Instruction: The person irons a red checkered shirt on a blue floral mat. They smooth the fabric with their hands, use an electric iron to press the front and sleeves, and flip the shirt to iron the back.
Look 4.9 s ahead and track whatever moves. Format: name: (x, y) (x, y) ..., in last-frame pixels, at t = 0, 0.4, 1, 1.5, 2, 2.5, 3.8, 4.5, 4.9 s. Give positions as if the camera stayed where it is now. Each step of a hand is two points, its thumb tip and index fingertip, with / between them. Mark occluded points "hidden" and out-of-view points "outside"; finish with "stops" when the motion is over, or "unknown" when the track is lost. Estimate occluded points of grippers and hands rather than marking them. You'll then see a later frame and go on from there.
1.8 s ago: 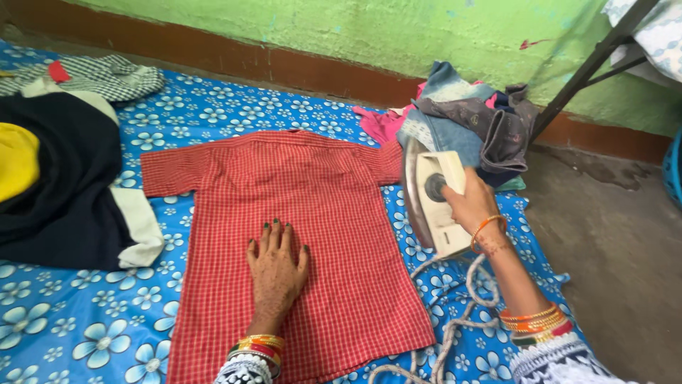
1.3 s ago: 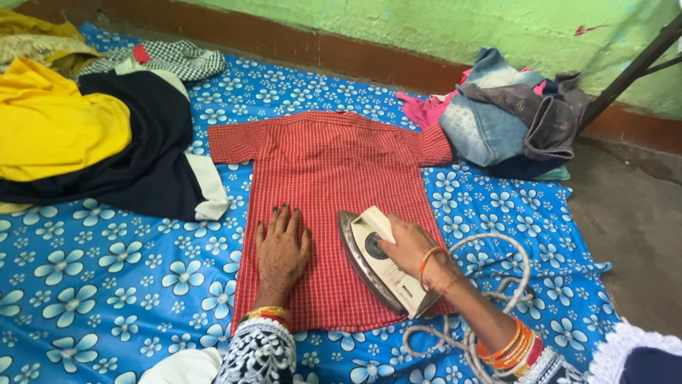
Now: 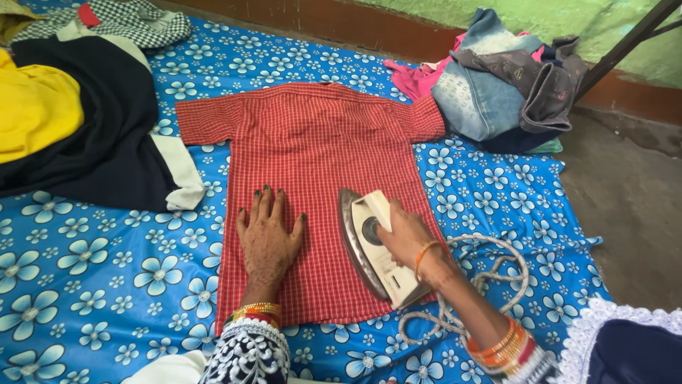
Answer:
cream electric iron: (380, 246) (381, 221) (400, 221) (408, 215) (413, 202) (407, 196) (376, 191) (362, 202) (354, 186)
left hand: (301, 217)/(278, 192) (300, 218)/(277, 193) (300, 218)/(278, 191) (319, 208)/(288, 183) (333, 209)/(309, 186) (333, 208)/(309, 184) (328, 203)/(307, 182) (305, 205)/(290, 181) (306, 215)/(290, 184)
right hand: (380, 228)/(390, 215) (382, 203)/(390, 193) (402, 201)/(409, 190) (410, 196)/(419, 186) (417, 184)/(426, 177) (411, 178)/(418, 172) (379, 175)/(385, 168) (363, 186)/(371, 175) (353, 169)/(362, 157)

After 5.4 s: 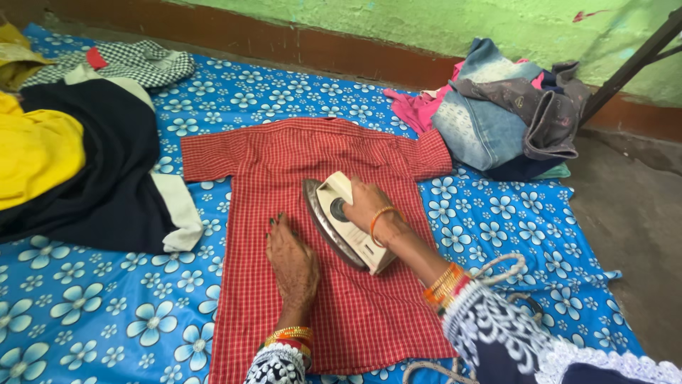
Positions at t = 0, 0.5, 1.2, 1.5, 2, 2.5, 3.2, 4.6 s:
cream electric iron: (347, 222) (331, 240) (301, 231) (290, 230) (278, 236) (276, 278) (268, 336) (279, 248)
left hand: (294, 235)/(282, 215) (255, 239)/(238, 216) (247, 245)/(234, 222) (230, 250)/(217, 214) (198, 244)/(199, 223) (198, 238)/(203, 223) (180, 247)/(196, 220) (205, 237)/(203, 225)
right hand: (348, 204)/(356, 191) (330, 221)/(337, 209) (303, 212)/(305, 202) (291, 216)/(293, 205) (278, 218)/(280, 208) (275, 258)/(281, 243) (270, 319)/(271, 294) (284, 229)/(285, 218)

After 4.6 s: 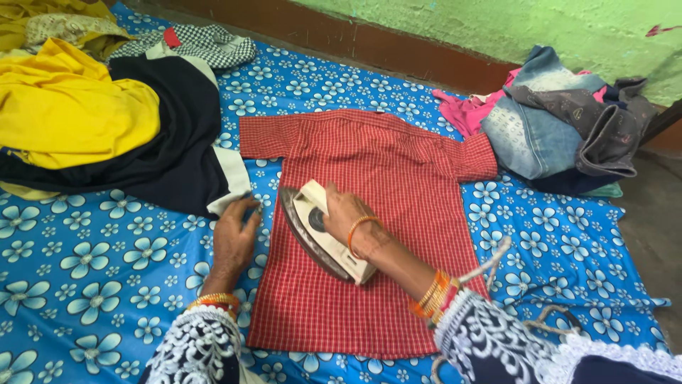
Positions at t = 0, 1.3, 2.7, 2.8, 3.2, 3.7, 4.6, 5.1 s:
cream electric iron: (326, 231) (351, 182) (338, 146) (348, 145) (379, 166) (436, 171) (434, 180) (469, 181)
left hand: (259, 212)/(257, 201) (287, 188)/(278, 166) (285, 188)/(282, 174) (286, 188)/(282, 173) (285, 188)/(282, 171) (289, 187)/(285, 170) (378, 187)/(365, 162) (377, 187)/(365, 163)
right hand: (333, 213)/(334, 203) (342, 167)/(347, 158) (336, 129)/(341, 114) (350, 129)/(353, 122) (378, 146)/(385, 137) (434, 152)/(453, 142) (435, 159)/(448, 151) (474, 156)/(490, 156)

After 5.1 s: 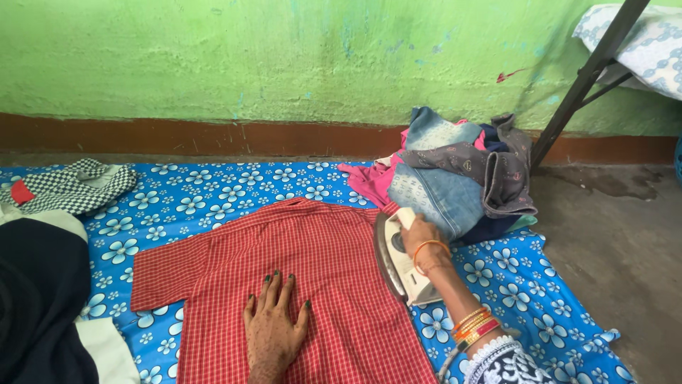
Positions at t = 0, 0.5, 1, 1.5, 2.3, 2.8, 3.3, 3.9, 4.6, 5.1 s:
cream electric iron: (406, 256) (384, 292) (370, 292) (366, 270) (361, 263) (341, 291) (335, 294) (333, 319) (345, 340) (369, 360)
left hand: (306, 304)/(287, 278) (309, 306)/(289, 279) (303, 305)/(287, 279) (305, 307)/(287, 281) (304, 305)/(286, 280) (304, 307)/(287, 280) (290, 305)/(280, 280) (278, 309)/(268, 278) (286, 319)/(272, 292) (307, 363)/(275, 332)
right hand: (402, 229)/(418, 223) (376, 264)/(390, 252) (361, 267)/(371, 262) (358, 245)/(366, 239) (354, 239)/(363, 235) (334, 268)/(344, 259) (328, 273)/(338, 262) (322, 293)/(334, 282) (332, 306)/(341, 293) (360, 321)/(373, 302)

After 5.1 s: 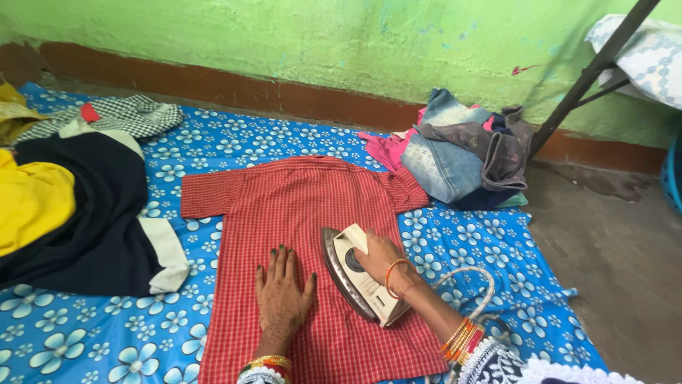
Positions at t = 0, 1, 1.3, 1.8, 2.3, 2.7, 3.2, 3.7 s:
cream electric iron: (362, 273) (399, 252) (405, 267) (375, 290) (417, 265) (473, 261) stops
red checkered shirt: (313, 266) (313, 266) (313, 266) (313, 266) (313, 266) (313, 266) (323, 262) (356, 258)
left hand: (312, 275)/(287, 251) (309, 275)/(284, 253) (307, 276)/(285, 256) (305, 273)/(285, 251) (304, 270)/(285, 249) (304, 271)/(281, 250) (276, 229)/(271, 224) (363, 153)/(358, 152)
right hand: (357, 250)/(368, 239) (395, 230)/(406, 226) (401, 242)/(416, 235) (366, 266)/(380, 259) (410, 241)/(415, 240) (460, 234)/(473, 205) (352, 260)/(362, 222) (389, 205)/(382, 200)

